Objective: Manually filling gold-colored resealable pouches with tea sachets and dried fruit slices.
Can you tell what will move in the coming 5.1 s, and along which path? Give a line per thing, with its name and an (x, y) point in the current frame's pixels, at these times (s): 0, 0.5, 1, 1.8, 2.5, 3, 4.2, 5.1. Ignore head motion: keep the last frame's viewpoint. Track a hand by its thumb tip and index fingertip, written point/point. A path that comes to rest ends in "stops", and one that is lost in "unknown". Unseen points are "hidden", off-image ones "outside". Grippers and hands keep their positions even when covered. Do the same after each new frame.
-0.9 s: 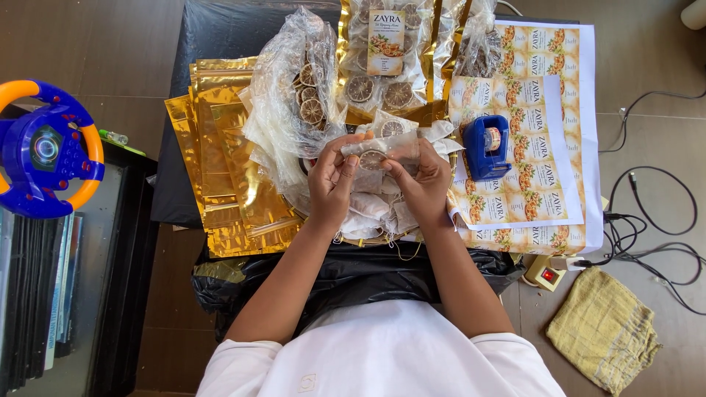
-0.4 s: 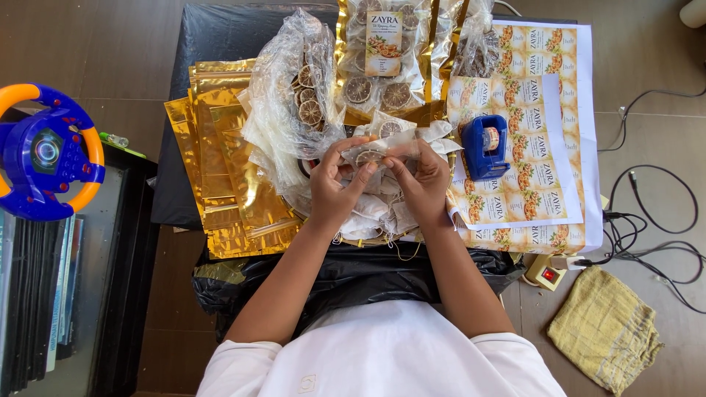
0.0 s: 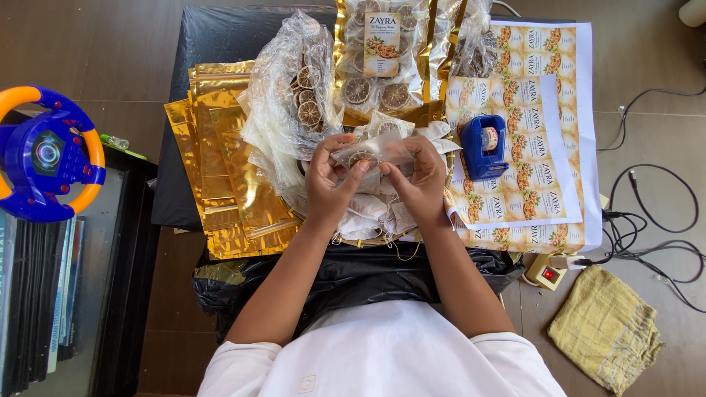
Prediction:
white translucent tea sachet with dried fruit slice: (370, 156) (379, 156) (372, 156) (370, 164) (373, 164) (376, 159) (371, 171) (378, 168)
left hand: (367, 164)/(352, 141) (375, 169)/(375, 158) (378, 170)/(361, 144) (373, 171)/(373, 154) (364, 161)/(363, 165) (370, 158)/(367, 152) (356, 155)/(359, 156) (374, 165)/(367, 140)
right hand: (377, 164)/(389, 150) (393, 173)/(389, 152) (379, 177)/(389, 140) (380, 172)/(377, 157) (384, 162)/(400, 135) (385, 157)/(395, 139) (393, 157)/(389, 163) (400, 157)/(396, 154)

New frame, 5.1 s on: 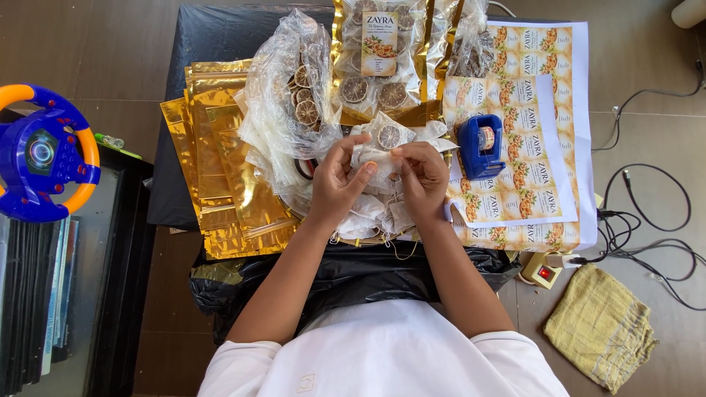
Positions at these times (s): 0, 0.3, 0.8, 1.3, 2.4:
left hand: (372, 164)/(365, 139) (374, 165)/(365, 142) (351, 156)/(352, 149) (346, 155)/(345, 154) (374, 171)/(377, 154)
right hand: (398, 156)/(394, 153) (385, 170)/(396, 132) (380, 164)/(382, 149) (380, 167)/(383, 155) (387, 163)/(389, 153)

